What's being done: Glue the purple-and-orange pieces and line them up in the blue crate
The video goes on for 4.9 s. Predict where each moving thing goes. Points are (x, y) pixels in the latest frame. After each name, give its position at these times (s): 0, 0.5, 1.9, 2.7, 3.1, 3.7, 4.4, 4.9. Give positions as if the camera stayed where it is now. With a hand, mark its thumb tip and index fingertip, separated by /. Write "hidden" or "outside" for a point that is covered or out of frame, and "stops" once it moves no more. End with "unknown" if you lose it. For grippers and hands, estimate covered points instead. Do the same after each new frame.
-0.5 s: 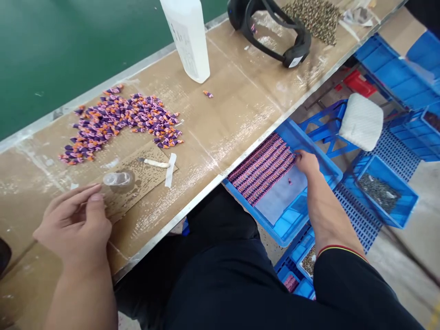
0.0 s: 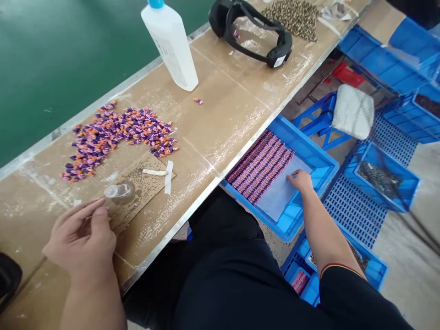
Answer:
small assembled purple-and-pink piece: (288, 178) (292, 178) (290, 153) hidden hidden hidden hidden hidden
right hand: (287, 176)/(291, 176) (292, 177)/(291, 178) (291, 149)/(290, 148) (299, 163)/(297, 159) (288, 155)/(293, 152) (287, 156)/(290, 151) (289, 156)/(288, 153) (287, 154)/(292, 154)

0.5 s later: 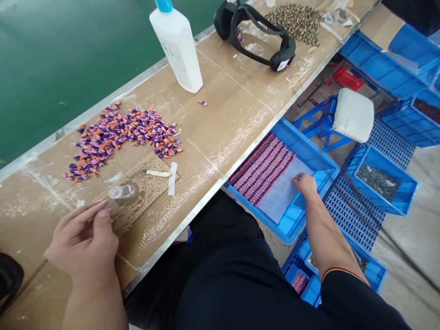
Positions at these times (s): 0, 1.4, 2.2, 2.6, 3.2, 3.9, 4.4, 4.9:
small assembled purple-and-pink piece: (293, 180) (291, 155) hidden hidden hidden hidden hidden hidden
right hand: (293, 179)/(292, 180) (293, 151)/(291, 151) (301, 165)/(299, 161) (290, 157)/(294, 155) (288, 158)/(291, 153) (290, 158)/(289, 155) (289, 156)/(293, 156) (298, 157)/(295, 154)

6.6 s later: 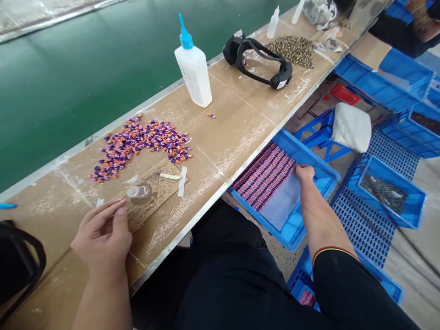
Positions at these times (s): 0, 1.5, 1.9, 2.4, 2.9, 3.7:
left hand: (124, 206)/(122, 200) (123, 206)/(124, 202) (121, 207)/(124, 204) (119, 211)/(121, 206) (114, 214)/(117, 208) (116, 215)/(118, 207)
right hand: (293, 162)/(297, 162) (291, 162)/(294, 163) (290, 164)/(291, 166) (288, 168)/(289, 169) unknown

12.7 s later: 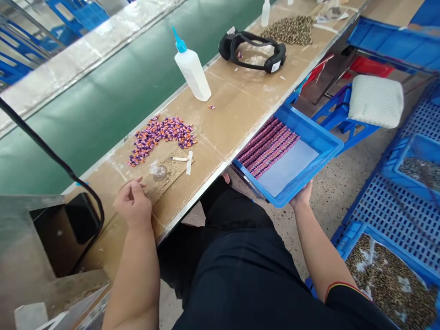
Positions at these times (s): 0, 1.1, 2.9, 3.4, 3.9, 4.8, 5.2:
blue crate with rows of purple pieces: (285, 153) (291, 163) (273, 162) stops
small purple-and-orange piece: hidden hidden (184, 148) (148, 167) (153, 176) (118, 177) (113, 178)
small pink piece: hidden hidden hidden hidden (97, 288) (108, 186) (114, 185)
right hand: (308, 175)/(292, 170) (302, 180)/(307, 176) (184, 150)/(186, 151) (148, 166)/(152, 170) (150, 173)/(156, 176) (115, 175)/(119, 178) (109, 177)/(115, 178)

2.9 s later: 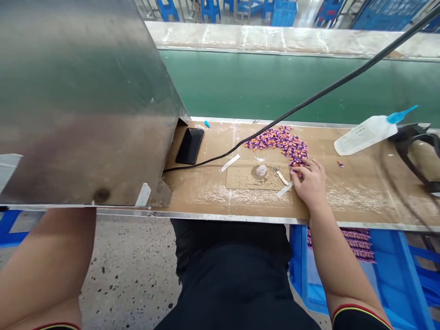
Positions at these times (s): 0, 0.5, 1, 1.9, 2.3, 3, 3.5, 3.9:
small purple-and-orange piece: (293, 170) (268, 163) (261, 170) (260, 159) (259, 158) (251, 160) stops
small pink piece: hidden hidden (191, 221) (247, 157) stops
right hand: (292, 172)/(290, 172) (271, 163)/(267, 166) (264, 168)/(261, 170) (261, 156)/(259, 159) (259, 156)/(257, 158) (251, 164)/(249, 161) stops

